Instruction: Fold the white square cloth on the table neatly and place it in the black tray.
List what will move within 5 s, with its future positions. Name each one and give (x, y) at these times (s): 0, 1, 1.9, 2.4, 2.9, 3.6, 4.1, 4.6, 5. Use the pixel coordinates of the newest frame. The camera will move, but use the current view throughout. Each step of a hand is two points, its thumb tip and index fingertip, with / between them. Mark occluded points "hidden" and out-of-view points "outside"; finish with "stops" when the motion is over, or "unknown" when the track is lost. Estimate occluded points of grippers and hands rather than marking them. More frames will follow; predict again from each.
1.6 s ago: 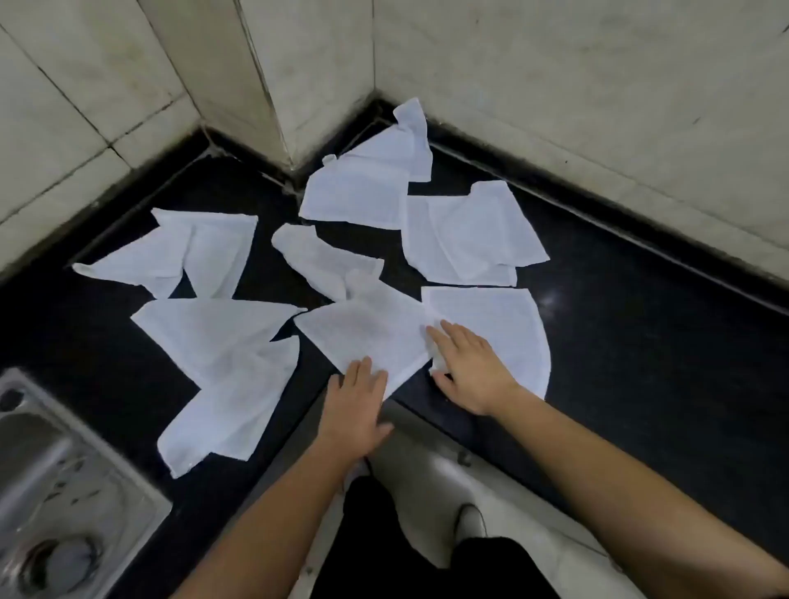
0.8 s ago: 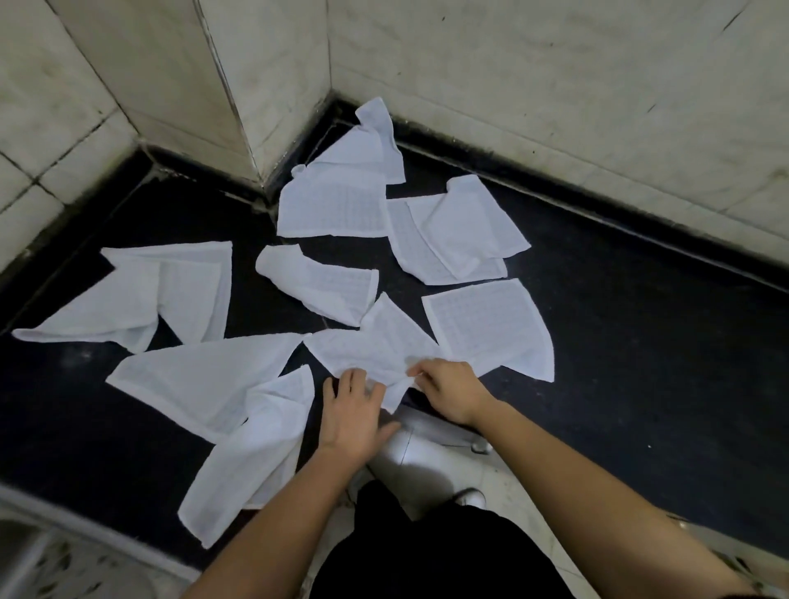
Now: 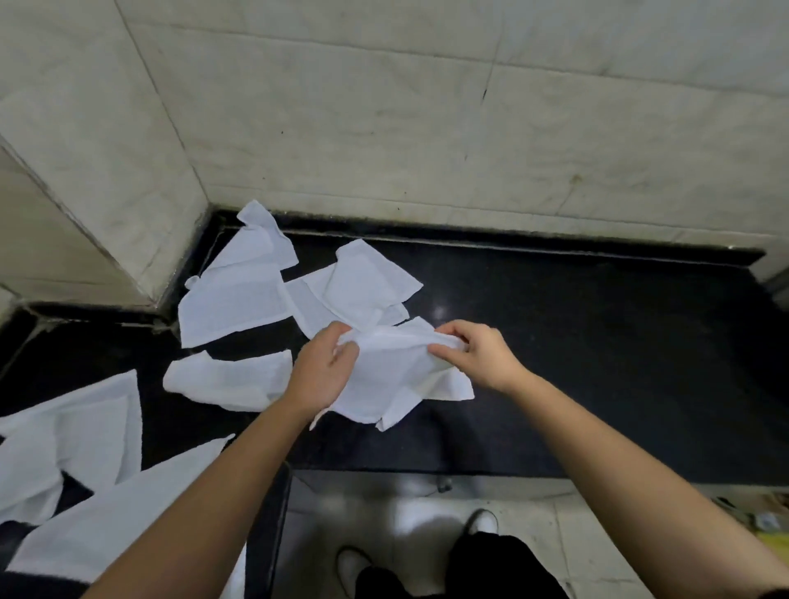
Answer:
white square cloth: (380, 368) (541, 304) (522, 356) (515, 354) (511, 352) (518, 350) (542, 364) (538, 360) (544, 369)
left hand: (350, 344)/(357, 347) (502, 334)/(504, 331) (475, 346)/(470, 342) (466, 334)/(456, 329) (486, 368)/(469, 338) (513, 355)/(494, 327) (531, 372)/(512, 346) (533, 369)/(513, 342) (534, 380)/(508, 353)
right hand: (433, 347)/(434, 343) (597, 333)/(589, 327) (573, 350)/(571, 346) (557, 333)/(557, 330) (495, 358)/(495, 332) (559, 350)/(568, 350) (591, 364)/(599, 372) (542, 363)/(544, 340) (597, 372)/(607, 365)

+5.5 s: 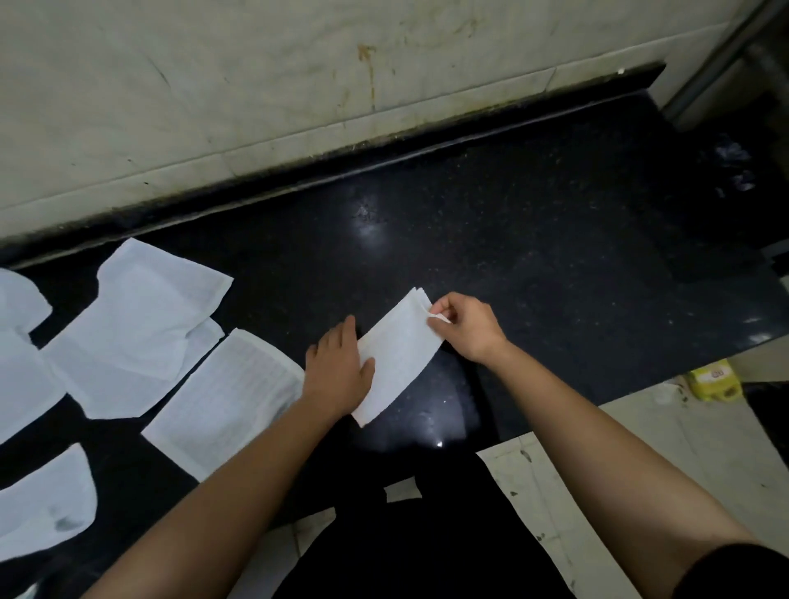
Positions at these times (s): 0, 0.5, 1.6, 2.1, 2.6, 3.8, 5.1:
white square cloth: (394, 353) (400, 330) (392, 348) (399, 352) (394, 348) (361, 396) outside
left hand: (370, 356)/(347, 315) (383, 278)/(391, 273) (342, 373)/(359, 342) (389, 344)/(390, 304) (386, 344)/(386, 303) (335, 396)/(348, 367) outside
right hand: (432, 321)/(432, 317) (440, 292)/(432, 270) (397, 403)/(393, 385) (399, 367)/(426, 325) (387, 375)/(419, 329) (394, 400)/(387, 366) outside

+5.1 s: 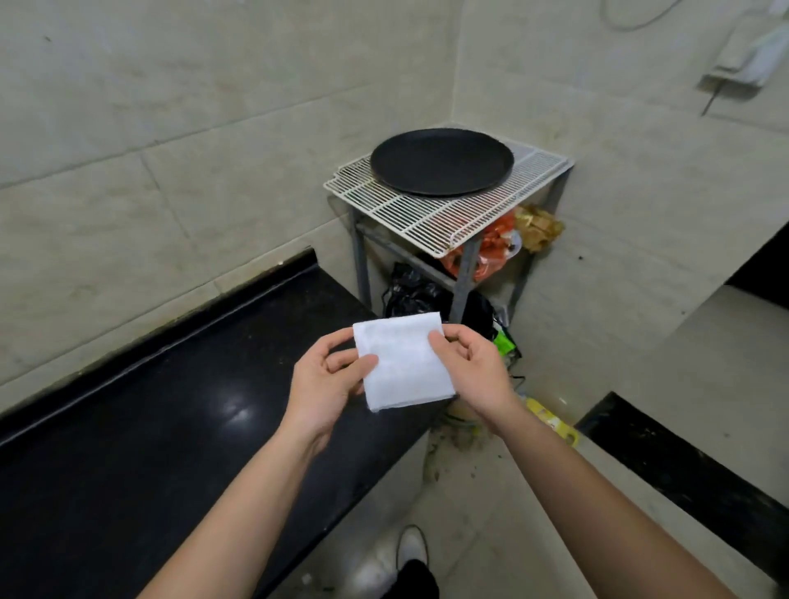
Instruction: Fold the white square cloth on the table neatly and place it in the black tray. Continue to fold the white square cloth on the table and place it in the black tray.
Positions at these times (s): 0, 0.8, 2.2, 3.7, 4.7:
white square cloth: (404, 361) (444, 178) (427, 160) hidden hidden
left hand: (374, 361)/(362, 334) (423, 180)/(417, 176) (418, 166)/(396, 156) outside outside
right hand: (433, 336)/(425, 337) (464, 169)/(458, 160) (443, 154)/(432, 141) outside outside

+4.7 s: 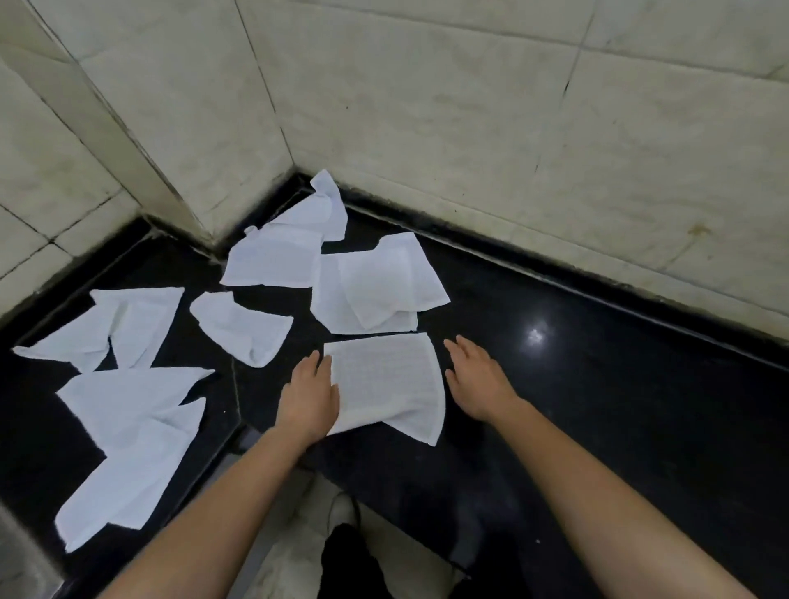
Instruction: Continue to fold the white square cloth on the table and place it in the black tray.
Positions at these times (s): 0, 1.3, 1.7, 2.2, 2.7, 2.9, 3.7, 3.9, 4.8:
white square cloth: (383, 383) (429, 301) (431, 410) (430, 422) (440, 407) (441, 400) (440, 392) (438, 392) (427, 406)
left hand: (334, 385)/(324, 354) (368, 306)/(368, 301) (351, 461)/(357, 456) (341, 470)/(349, 462) (385, 380)/(388, 373) (397, 355)/(399, 352) (411, 366)/(416, 343) (423, 385)/(430, 353) (406, 416)/(407, 375)
right hand: (449, 369)/(451, 337) (494, 344)/(489, 331) (468, 487)/(462, 458) (471, 525)/(468, 513) (502, 440)/(501, 431) (508, 410)/(509, 405) (480, 400)/(496, 378) (445, 399)/(467, 372) (464, 408)/(493, 383)

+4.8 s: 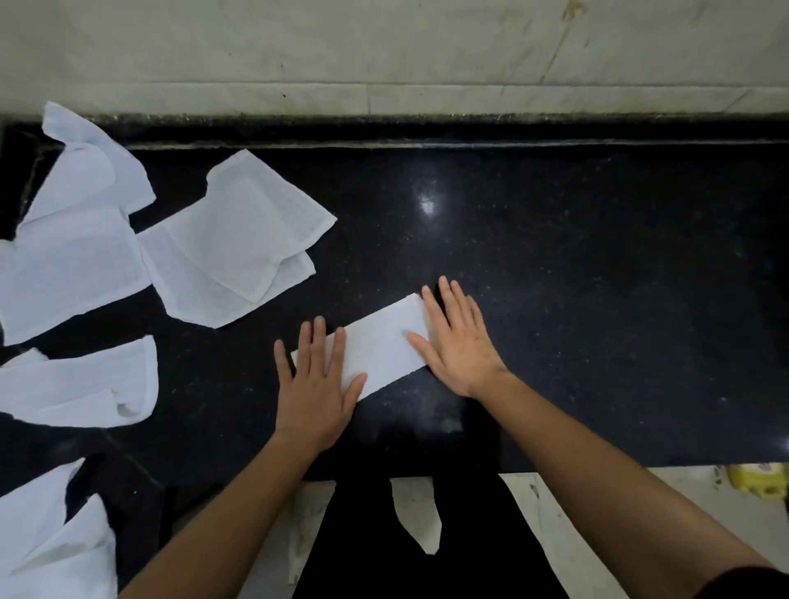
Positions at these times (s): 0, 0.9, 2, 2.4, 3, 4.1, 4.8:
white square cloth: (374, 350) (369, 357) (383, 344) (380, 344) (384, 345) (394, 347) (446, 337)
left hand: (357, 373)/(334, 329) (367, 320)/(350, 252) (329, 367)/(345, 352) (314, 382)/(332, 361) (370, 351)/(374, 306) (362, 343)/(365, 326) (411, 286)/(412, 280)
right hand: (413, 332)/(428, 288) (411, 322)/(413, 316) (413, 382)/(401, 377) (413, 382)/(401, 375) (398, 363)/(409, 311) (410, 335)/(405, 326) (496, 323)/(480, 310)

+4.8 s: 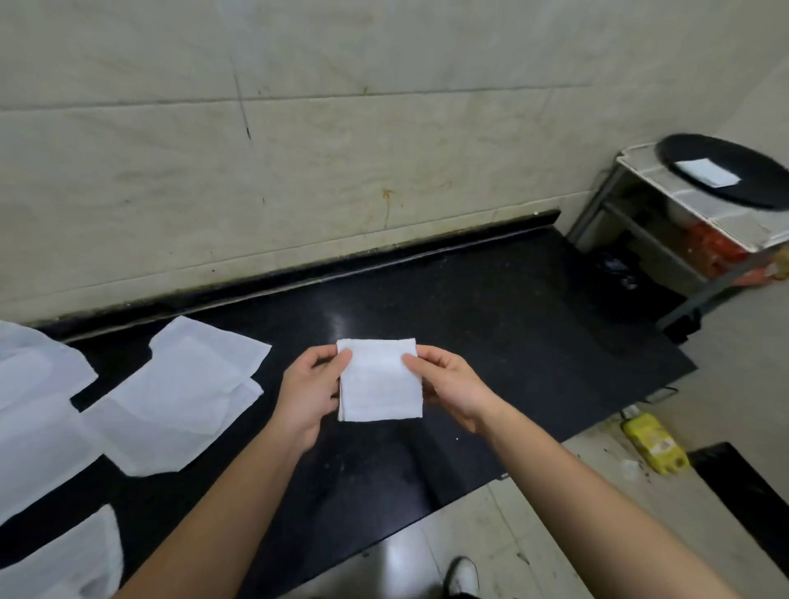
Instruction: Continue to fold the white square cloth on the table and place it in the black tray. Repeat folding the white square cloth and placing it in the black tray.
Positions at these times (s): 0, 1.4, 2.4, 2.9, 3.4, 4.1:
white square cloth: (380, 379) outside (732, 163) (698, 172) stops
left hand: (348, 352)/(348, 351) outside (749, 159)/(740, 149) (711, 174)/(695, 170) (731, 153)/(710, 149) (717, 248)/(675, 238)
right hand: (406, 359)/(395, 356) outside (770, 161)/(756, 152) (741, 165)/(730, 155) (751, 161)/(741, 145) (704, 208)/(681, 170)

